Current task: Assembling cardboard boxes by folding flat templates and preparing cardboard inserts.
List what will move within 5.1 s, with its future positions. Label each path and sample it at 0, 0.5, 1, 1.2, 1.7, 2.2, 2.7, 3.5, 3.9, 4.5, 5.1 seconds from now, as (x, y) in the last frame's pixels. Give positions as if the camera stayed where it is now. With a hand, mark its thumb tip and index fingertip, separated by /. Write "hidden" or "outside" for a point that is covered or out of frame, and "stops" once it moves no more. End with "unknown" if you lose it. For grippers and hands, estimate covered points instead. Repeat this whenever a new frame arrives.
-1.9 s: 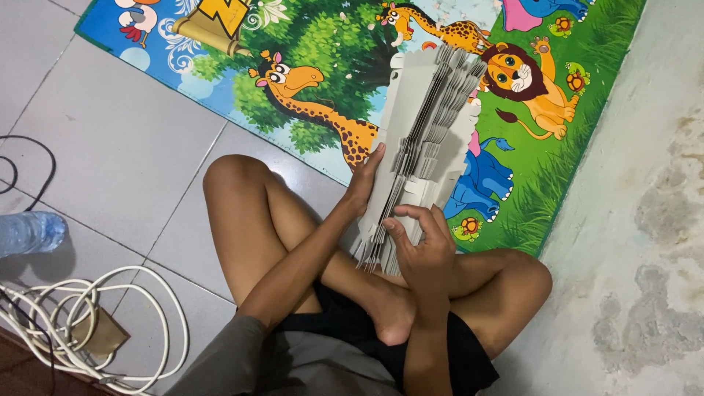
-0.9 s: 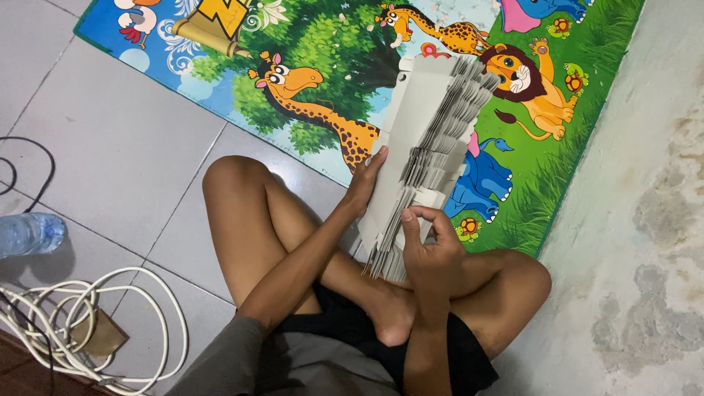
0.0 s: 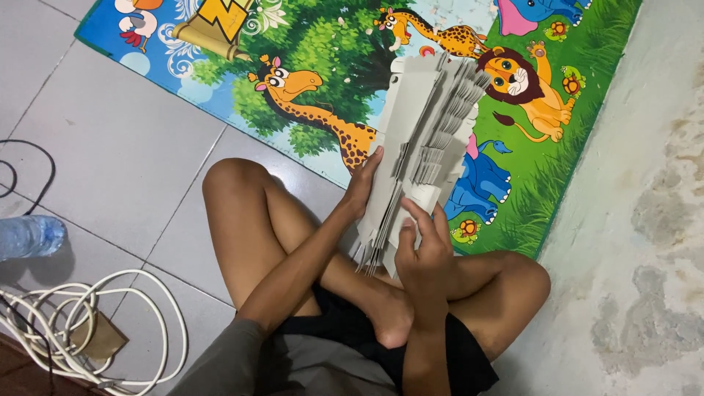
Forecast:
stack of flat cardboard box templates: (418, 164) (415, 163) (425, 166) (421, 166) (418, 166) (415, 165) (411, 163) (402, 165) (417, 167) (413, 167) (411, 165)
left hand: (387, 139)/(396, 156) (387, 141)/(397, 154) (382, 138)/(385, 149) (385, 138)/(388, 147) (386, 143)/(396, 154) (388, 143)/(395, 150) (389, 144)/(399, 150) (376, 150)/(394, 156) stops
right hand: (413, 223)/(402, 199) (395, 220)/(402, 201) (418, 216)/(409, 208) (413, 214)/(407, 210) (392, 225)/(400, 199) (389, 227)/(401, 196) (398, 222)/(404, 193) (399, 228)/(380, 207) (398, 222)/(400, 202) (383, 221)/(397, 204) (394, 217)/(399, 202)

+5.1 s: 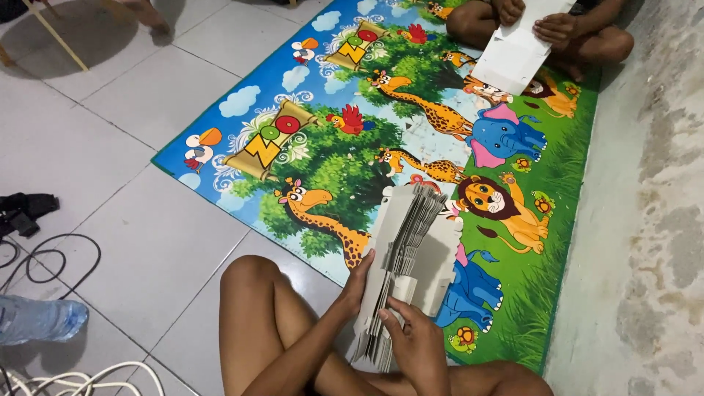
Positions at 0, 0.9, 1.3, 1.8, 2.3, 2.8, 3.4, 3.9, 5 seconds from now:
left hand: (373, 251)/(388, 255) (375, 250)/(391, 254) (375, 250)/(393, 254) (377, 251)/(394, 253) (379, 252)/(394, 256) (380, 254)/(395, 261) (363, 248)/(373, 247) (371, 248)/(389, 256) (373, 247)/(390, 256)
right hand: (382, 312)/(388, 299) (385, 311)/(389, 297) (379, 313)/(386, 298) (379, 312)/(385, 297) (381, 310)/(386, 300) (385, 311)/(388, 301) (409, 299)/(398, 289) (394, 294)/(397, 284) (393, 298)/(396, 282)

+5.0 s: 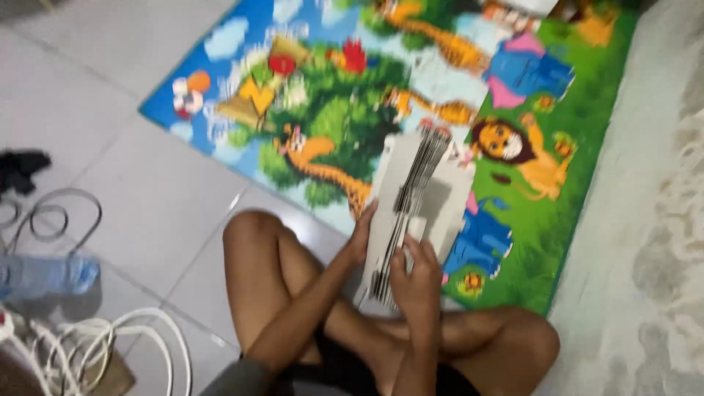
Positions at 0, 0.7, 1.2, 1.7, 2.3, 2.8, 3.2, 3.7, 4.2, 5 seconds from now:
left hand: (378, 200)/(396, 209) (381, 200)/(389, 206) (363, 220)/(373, 203) (377, 199)/(383, 207) (375, 198)/(385, 202) stops
right hand: (400, 252)/(403, 236) (392, 256)/(398, 237) (370, 256)/(392, 231) (383, 245)/(394, 227) (393, 255)/(389, 244) (400, 260)/(377, 246) (381, 254)/(389, 233) (384, 253)/(392, 234) (389, 251)/(393, 233) (400, 267)/(373, 251)

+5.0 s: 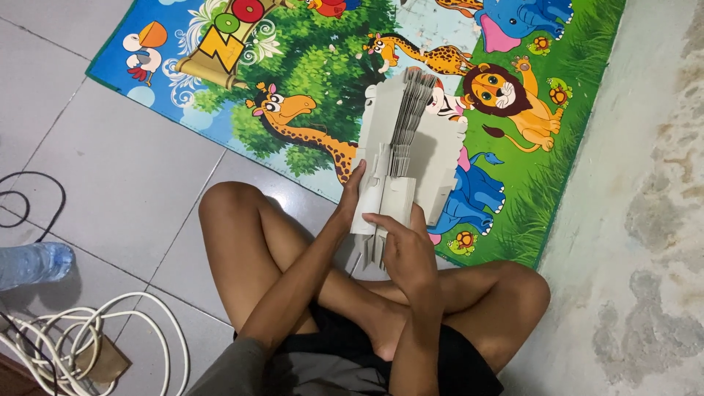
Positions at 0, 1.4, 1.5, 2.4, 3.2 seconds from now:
right hand: (396, 233)/(367, 217) (385, 226)/(401, 198) (389, 224)/(380, 220) (397, 232)/(380, 208) (374, 218)/(390, 205)

